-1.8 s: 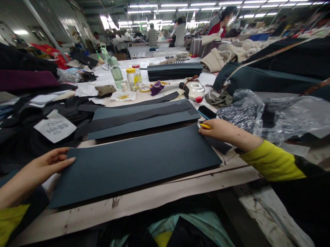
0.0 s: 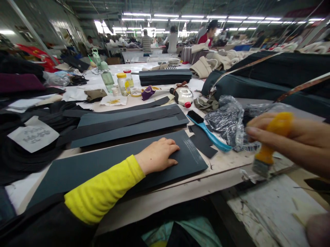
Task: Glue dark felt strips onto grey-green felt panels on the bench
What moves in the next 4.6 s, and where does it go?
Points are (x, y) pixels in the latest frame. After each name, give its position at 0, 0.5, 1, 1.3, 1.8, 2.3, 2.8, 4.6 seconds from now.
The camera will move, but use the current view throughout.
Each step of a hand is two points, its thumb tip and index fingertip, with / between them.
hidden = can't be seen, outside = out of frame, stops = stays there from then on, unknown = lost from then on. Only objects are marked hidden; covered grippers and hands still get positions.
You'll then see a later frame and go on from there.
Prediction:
yellow glue brush: (272, 144) (210, 151) (230, 146) (277, 162) (256, 170) (248, 166) (238, 161) (104, 134)
short dark felt strip: (203, 141) (202, 140) (215, 139) (215, 148) (211, 158) (198, 154) (195, 147) (145, 166)
left hand: (177, 163)/(180, 151) (178, 163)/(180, 151) (188, 152)/(187, 147) (208, 138)/(205, 136) (201, 145)/(201, 144) (188, 143)/(190, 136) (187, 137)/(190, 131) (57, 215)/(66, 201)
right hand: (240, 136)/(236, 141) (213, 153)/(212, 154) (229, 148)/(231, 149) (235, 163)/(223, 164) (236, 168)/(217, 162) (220, 169)/(206, 164) (213, 160)/(201, 159) (96, 131)/(102, 137)

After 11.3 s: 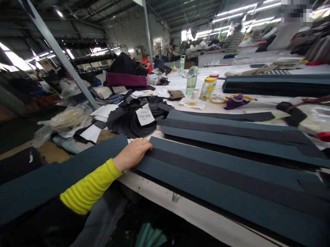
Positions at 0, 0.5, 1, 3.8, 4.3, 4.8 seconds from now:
yellow glue brush: hidden hidden (216, 202) outside hidden hidden
grey-green felt panel: (57, 175) (36, 189) (29, 201) (204, 174) stops
left hand: (149, 148)/(152, 151) (118, 155)/(117, 156) (143, 174)/(147, 173) (172, 142)/(161, 138) (262, 182)/(264, 175) (312, 212)/(317, 197)

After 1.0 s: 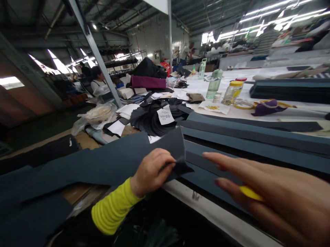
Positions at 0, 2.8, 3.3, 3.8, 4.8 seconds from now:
yellow glue brush: (251, 193) outside hidden hidden hidden
grey-green felt panel: (103, 163) (238, 178) (244, 180) stops
left hand: (171, 164)/(175, 164) (194, 140)/(181, 137) (301, 191)/(303, 185) outside outside
right hand: (230, 186)/(212, 158) outside unknown

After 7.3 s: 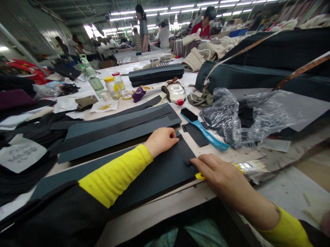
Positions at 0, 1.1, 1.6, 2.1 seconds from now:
yellow glue brush: (233, 169) (219, 169) (163, 156) (106, 144)
left hand: (178, 140)/(175, 141) (150, 136)/(153, 132) (133, 127)/(134, 123) (19, 223)/(32, 187)
right hand: (205, 167)/(193, 162) (208, 163)/(199, 159) unknown

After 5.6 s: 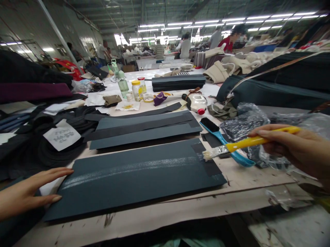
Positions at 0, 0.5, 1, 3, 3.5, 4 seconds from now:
yellow glue brush: (250, 142) (255, 139) (264, 134) (239, 172) (236, 177) (276, 185)
long dark felt strip: (142, 126) (147, 124) (150, 122) (131, 182) (131, 182) (137, 181)

